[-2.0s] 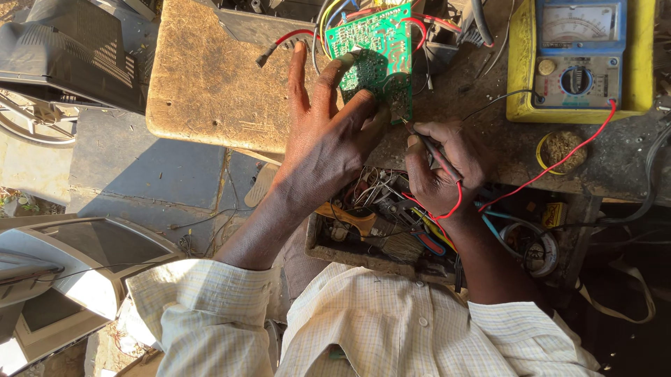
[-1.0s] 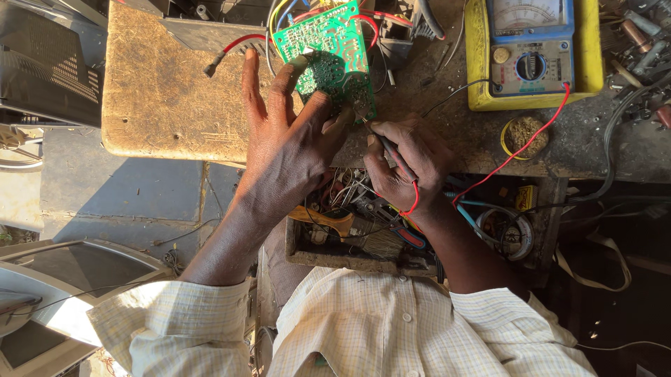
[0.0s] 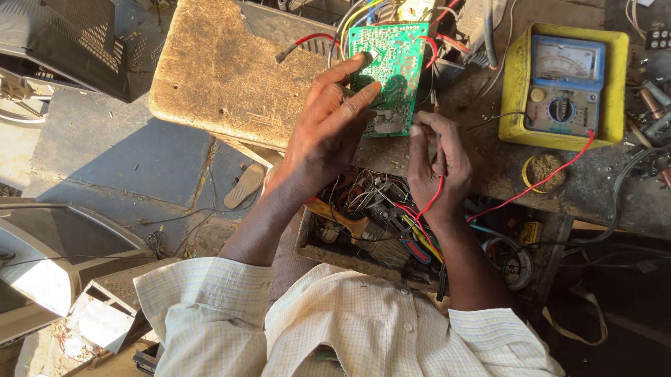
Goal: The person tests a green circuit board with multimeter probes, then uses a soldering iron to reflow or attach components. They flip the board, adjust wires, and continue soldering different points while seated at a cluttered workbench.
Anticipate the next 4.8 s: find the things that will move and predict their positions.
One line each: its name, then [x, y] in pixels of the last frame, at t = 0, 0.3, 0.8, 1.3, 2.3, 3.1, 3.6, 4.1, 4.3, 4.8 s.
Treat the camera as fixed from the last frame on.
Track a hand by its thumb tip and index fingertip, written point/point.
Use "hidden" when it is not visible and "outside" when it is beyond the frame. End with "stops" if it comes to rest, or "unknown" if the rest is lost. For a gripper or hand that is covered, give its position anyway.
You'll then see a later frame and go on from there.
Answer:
green and white circuit board with wires: [386, 78] [377, 74] [379, 61] [373, 68] [375, 74] [367, 78] [363, 78] [338, 75] [344, 74] [352, 74]
red multimeter probe: [439, 147] [428, 133] [420, 120] [415, 125] [420, 134] [428, 168] [420, 168] [400, 175] [399, 168] [407, 167]
left hand: [369, 114]/[380, 86] [357, 109]/[363, 86] [360, 91]/[356, 64] [347, 129]/[344, 111] [378, 146]/[369, 129] [369, 150]/[364, 134] [366, 150]/[361, 132] [346, 150]/[342, 134] [347, 150]/[344, 133] [354, 149]/[351, 132]
right hand: [417, 128]/[420, 116] [394, 129]/[406, 111] [380, 132]/[398, 89] [381, 132]/[394, 93] [405, 140]/[406, 99] [409, 146]/[416, 144] [399, 147]/[404, 143] [378, 152]/[382, 149] [382, 144]/[384, 140] [387, 145]/[390, 139]

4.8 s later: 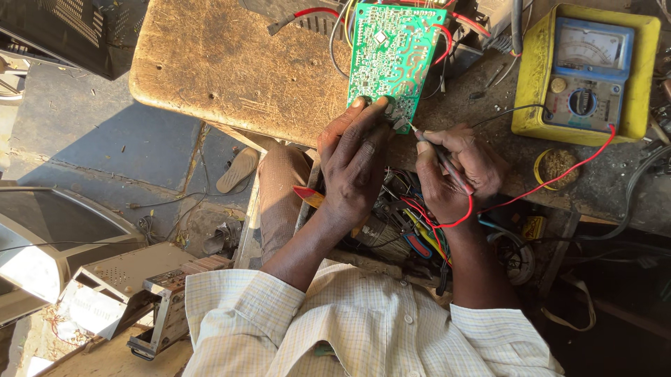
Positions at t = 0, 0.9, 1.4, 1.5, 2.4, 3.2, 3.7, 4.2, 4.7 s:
green and white circuit board with wires: [392, 66] [397, 62] [399, 61] [399, 60] [406, 61] [403, 66] [407, 71] [407, 93] [409, 87]
red multimeter probe: [445, 161] [446, 156] [448, 155] [448, 154] [453, 157] [447, 164] [467, 157] [498, 132] [495, 128]
left hand: [389, 142]/[389, 125] [395, 139]/[393, 123] [399, 135]/[395, 123] [401, 134]/[397, 122] [408, 135]/[402, 121] [408, 140]/[400, 126] [405, 140]/[402, 129] [386, 152]/[379, 148] [417, 240]/[418, 226]
right hand: [424, 138]/[429, 134] [427, 134]/[432, 129] [427, 132]/[433, 127] [428, 132]/[434, 127] [436, 133]/[440, 131] [428, 142]/[436, 137] [456, 137]/[461, 126] [471, 134]/[491, 104] [472, 118]/[471, 93]

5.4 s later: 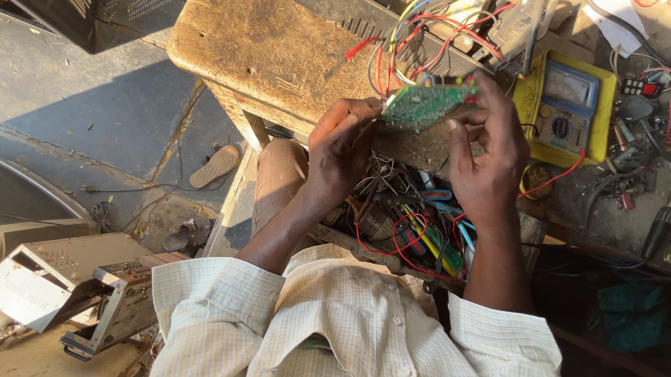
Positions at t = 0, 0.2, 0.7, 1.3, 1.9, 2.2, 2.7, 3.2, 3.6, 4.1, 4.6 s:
green and white circuit board with wires: [428, 105] [422, 137] [427, 141] [436, 140] [426, 131] stops
left hand: [378, 124]/[380, 111] [384, 143]/[384, 131] [400, 127]/[411, 74] [408, 107]/[424, 80] [404, 84]/[419, 62] [404, 92]/[418, 64] [412, 92]/[425, 70] stops
right hand: [453, 123]/[481, 79] [468, 157]/[481, 148] [473, 178]/[464, 179] [493, 178]/[478, 174] [475, 170]/[470, 172] [477, 172]/[471, 172] [517, 135]/[539, 120] [463, 109]/[464, 77] [460, 110]/[462, 82] [465, 111]/[457, 97] [478, 108]/[462, 103]

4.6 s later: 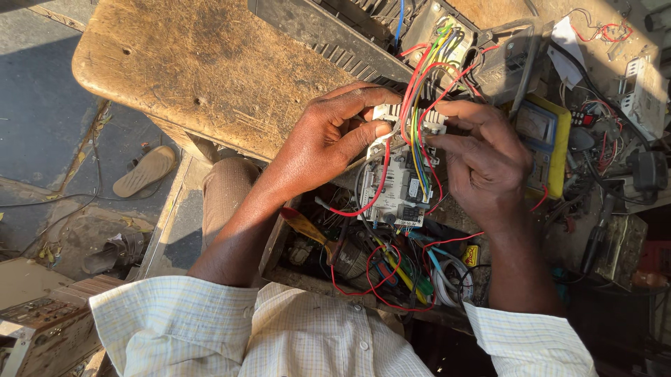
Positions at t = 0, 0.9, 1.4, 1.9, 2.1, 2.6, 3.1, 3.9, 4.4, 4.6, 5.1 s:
green and white circuit board with wires: [401, 169] [396, 170] [395, 172] [408, 176] [408, 175] [412, 178] [410, 180] [416, 184] [432, 191] [426, 186] [390, 163]
left hand: [388, 129]/[399, 102] [394, 133]/[403, 101] [388, 118]/[400, 87] [382, 113]/[406, 87] [387, 115]/[408, 69] [387, 127]/[408, 78] [388, 130]/[406, 83] [386, 132]/[407, 94] [379, 141]/[402, 97] [377, 134]/[393, 90] [359, 104]/[366, 64]
right hand: [450, 139]/[435, 135] [418, 151]/[429, 117] [452, 137]/[450, 112] [455, 127]/[465, 105] [455, 129]/[466, 105] [460, 128]/[471, 104] [458, 130]/[469, 108] [462, 133]/[470, 111] [465, 133]/[468, 113] [458, 129]/[463, 107] [434, 118]/[437, 99]

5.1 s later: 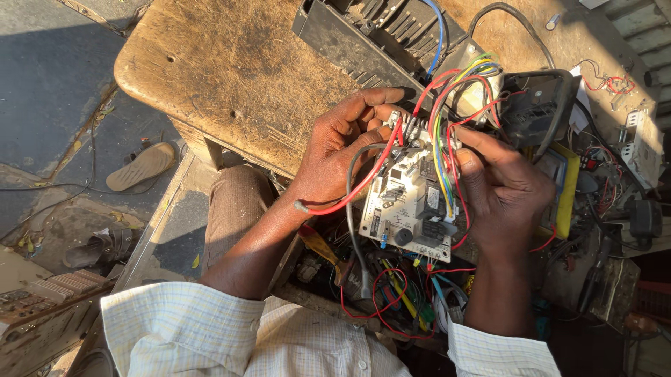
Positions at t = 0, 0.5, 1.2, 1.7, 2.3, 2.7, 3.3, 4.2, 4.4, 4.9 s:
green and white circuit board with wires: [413, 192] [417, 193] [418, 196] [412, 196] [409, 199] [397, 186] [390, 173] [371, 171] [372, 170] [363, 162]
left hand: [389, 133]/[400, 95] [389, 135]/[400, 99] [390, 137]/[402, 100] [383, 140]/[397, 102] [389, 149]/[405, 112] [395, 150]/[408, 107] [382, 134]/[396, 103] [378, 110]/[379, 85] [384, 144]/[354, 90] [324, 157]/[324, 140]
right hand: [460, 154]/[465, 136] [464, 154]/[468, 137] [466, 151]/[469, 137] [461, 154]/[464, 136] [453, 165]/[458, 146] [440, 167]/[447, 148] [445, 221]/[473, 194] [420, 291]/[436, 281] [422, 297]/[443, 287] [418, 290]/[436, 282]

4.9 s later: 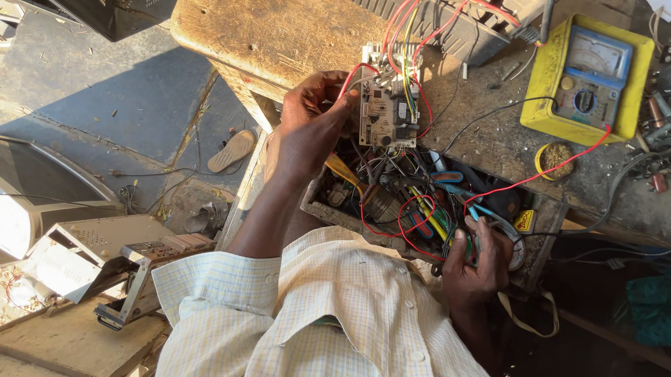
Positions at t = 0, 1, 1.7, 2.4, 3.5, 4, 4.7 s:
green and white circuit board with wires: [389, 97] [387, 100] [391, 97] [448, 101] [429, 84] stops
left hand: [351, 96]/[353, 83] [364, 157]/[368, 126] [364, 150]/[365, 127] [399, 167]/[391, 156] [393, 112]/[370, 58] [338, 112]/[365, 73] [363, 118]/[372, 81]
right hand: [464, 228]/[480, 217] [420, 206]/[434, 183] [411, 150]/[407, 152] [470, 140]/[477, 146] [400, 149]/[404, 142] [409, 156]/[412, 148] [408, 156]/[407, 141]

